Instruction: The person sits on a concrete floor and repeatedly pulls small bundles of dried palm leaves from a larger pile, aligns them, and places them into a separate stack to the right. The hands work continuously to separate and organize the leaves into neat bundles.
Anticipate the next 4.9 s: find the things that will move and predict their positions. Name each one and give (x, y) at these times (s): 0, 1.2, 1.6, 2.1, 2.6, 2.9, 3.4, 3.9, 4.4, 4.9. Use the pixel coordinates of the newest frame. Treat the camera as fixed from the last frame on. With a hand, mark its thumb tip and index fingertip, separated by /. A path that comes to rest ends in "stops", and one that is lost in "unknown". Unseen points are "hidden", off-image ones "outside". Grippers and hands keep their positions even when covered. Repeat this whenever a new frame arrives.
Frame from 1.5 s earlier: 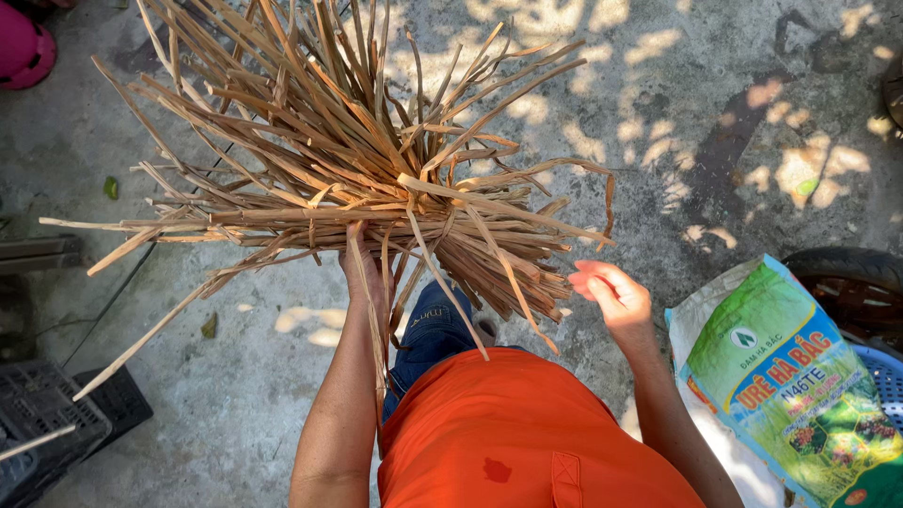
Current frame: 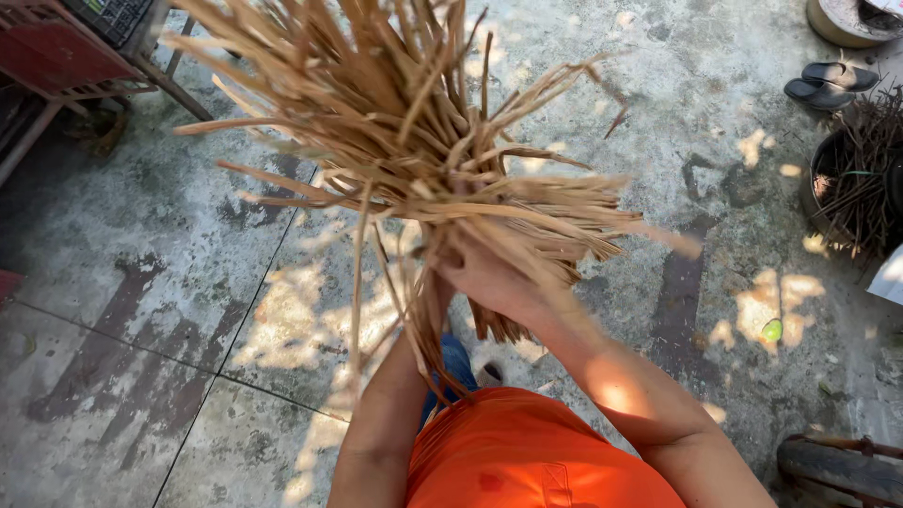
large bundle of dried palm leaves: (423, 169) outside outside outside outside outside (425, 30) (423, 32) stops
left hand: (470, 242)/(455, 203) outside outside outside/(445, 14) (447, 17)/(442, 30) (434, 36)/(438, 47) (431, 62)/(434, 74) (440, 63)/(440, 61) (439, 81)/(435, 80) (434, 70)/(433, 72)
right hand: (432, 254)/(442, 219) outside outside outside (470, 17)/(472, 11) (457, 16)/(460, 8) (450, 62)/(443, 55) (447, 73)/(447, 65) (446, 87)/(444, 70) (447, 82)/(446, 64)

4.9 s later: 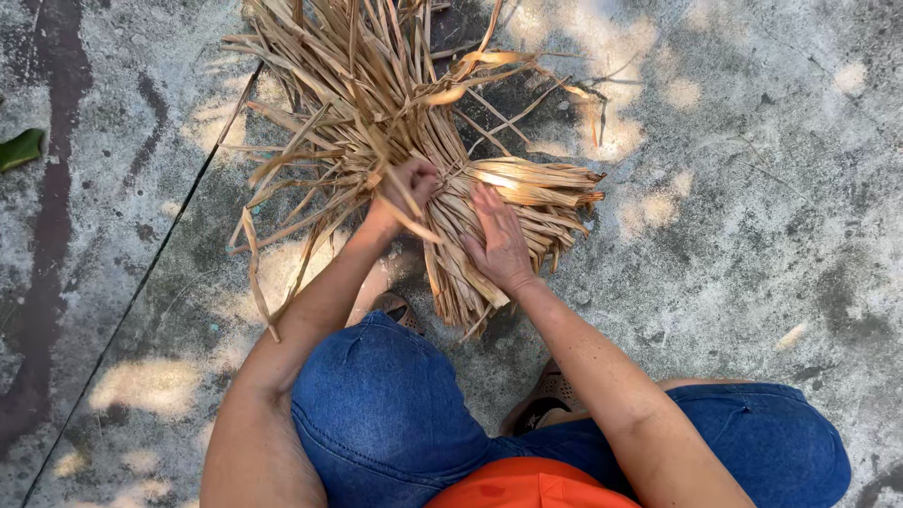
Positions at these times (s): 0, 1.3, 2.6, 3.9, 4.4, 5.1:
small bunch of dried palm leaves: hidden hidden hidden (497, 95) (498, 114) (665, 49)
left hand: (436, 181)/(435, 176) (458, 222)/(459, 196) (417, 194)/(414, 134) (446, 200)/(434, 182) (490, 194)/(497, 184) (490, 204)/(488, 178)
right hand: (462, 237)/(473, 189) (434, 247)/(468, 184) (432, 270)/(446, 201) (525, 135)/(529, 133) (510, 172)/(507, 169) (654, 32)/(641, 46)

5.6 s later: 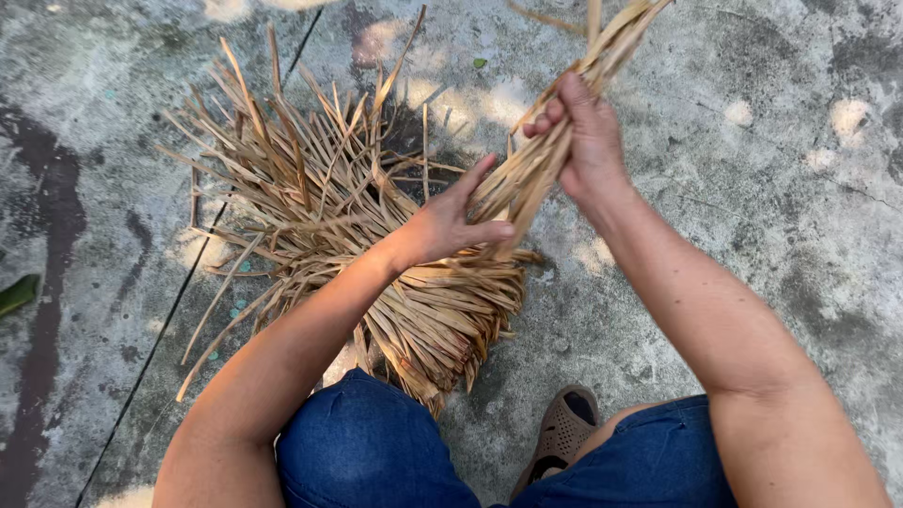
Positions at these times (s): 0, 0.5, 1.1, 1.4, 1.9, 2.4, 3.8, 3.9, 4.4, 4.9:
small bunch of dried palm leaves: (571, 113) (577, 133) (488, 146) (534, 149) (567, 161) (496, 151) (558, 126) (557, 124) (570, 134) (552, 134)
left hand: (502, 233)/(483, 163) (569, 238)/(556, 249) (465, 232)/(456, 210) (505, 205)/(511, 241) (543, 272)/(538, 307) (495, 229)/(493, 217) (506, 239)/(526, 212) (515, 233)/(540, 209) (437, 210)/(441, 187) (418, 217)/(418, 207)
right hand: (571, 72)/(561, 95) (553, 59)/(549, 77) (690, 56)/(666, 76) (512, 106)/(479, 115) (558, 65)/(546, 90) (588, 73)/(571, 92) (562, 209)/(562, 211) (560, 206)/(563, 208) (573, 217)/(586, 216) (518, 201)/(540, 193)

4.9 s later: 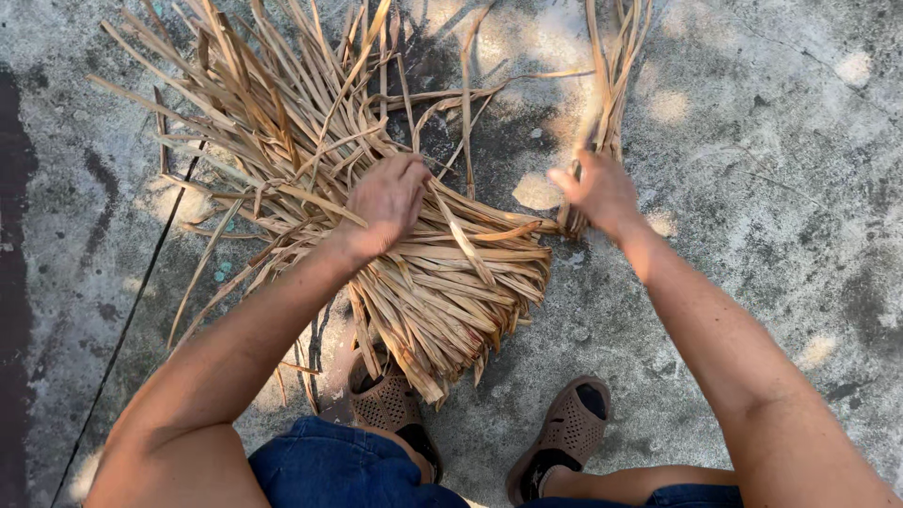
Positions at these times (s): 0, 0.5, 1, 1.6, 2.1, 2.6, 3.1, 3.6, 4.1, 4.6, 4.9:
small bunch of dried palm leaves: (610, 99) (611, 123) stops
small bunch of dried palm leaves: hidden (401, 165) (427, 131) (438, 119) (545, 80) (579, 94) (574, 100) (462, 122) (419, 179) (400, 180) (415, 189)
left hand: (425, 188)/(426, 172) (403, 274)/(418, 250) (458, 316)/(467, 252) (468, 262)/(470, 217) (456, 269)/(461, 252) (453, 269)/(459, 254) (452, 269)/(457, 253) (494, 202)/(473, 166) (397, 50)/(394, 54) outside (363, 20)/(368, 14)
right hand: (549, 173)/(576, 161) (454, 237)/(463, 209) (479, 214)/(488, 200) (475, 219)/(479, 203) (499, 167)/(506, 150) (540, 171)/(570, 163) (524, 163)/(553, 174) (471, 211)/(474, 208) (439, 299)/(445, 301) (453, 327)/(444, 333) (462, 313)/(452, 319)

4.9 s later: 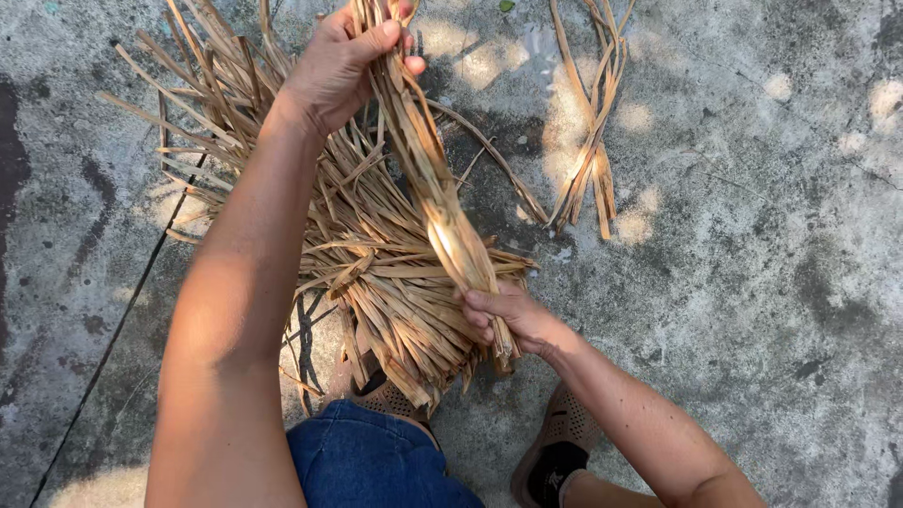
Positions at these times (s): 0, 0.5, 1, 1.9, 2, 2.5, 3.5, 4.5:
small bunch of dried palm leaves: (427, 176) (380, 204) (548, 128) (521, 128) (521, 128) (568, 121) (567, 138) (567, 138)
small bunch of dried palm leaves: hidden hidden hidden hidden hidden hidden (390, 228) (490, 164)
left hand: (389, 23)/(393, 18) outside (452, 60)/(434, 2) (447, 324)/(462, 257) (447, 324)/(461, 257) (458, 301)/(465, 249) (458, 312)/(458, 305) (451, 270)/(450, 251)
right hand: (471, 295)/(461, 303) (445, 342)/(442, 353) (530, 209)/(531, 205) (566, 162)/(615, 144) (540, 169)/(589, 142) (567, 186)/(613, 149) (460, 264)/(462, 248) (487, 225)/(486, 209)

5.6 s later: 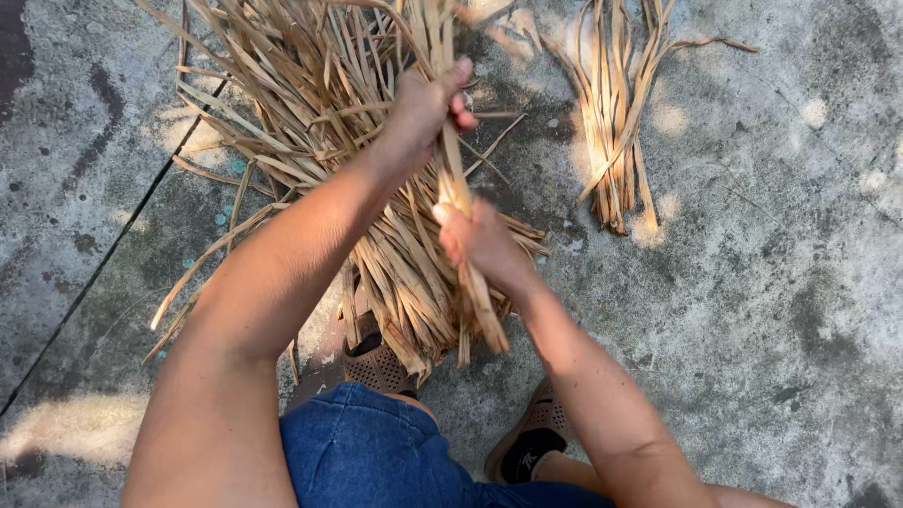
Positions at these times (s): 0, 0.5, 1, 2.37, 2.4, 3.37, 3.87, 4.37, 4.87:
small bunch of dried palm leaves: (449, 155) (406, 197) (513, 176) (487, 88) (490, 94) (556, 123) (560, 141) stops
left hand: (471, 72)/(471, 87) outside/(377, 14) outside (518, 75)/(512, 85) (517, 74)/(509, 88) unknown
right hand: (444, 210)/(448, 223) (423, 311)/(428, 324) (498, 243)/(491, 260) (467, 205)/(468, 183) (456, 207)/(454, 197) (533, 197)/(542, 198) (565, 191)/(578, 176) (423, 269)/(462, 208) (471, 232)/(469, 222)

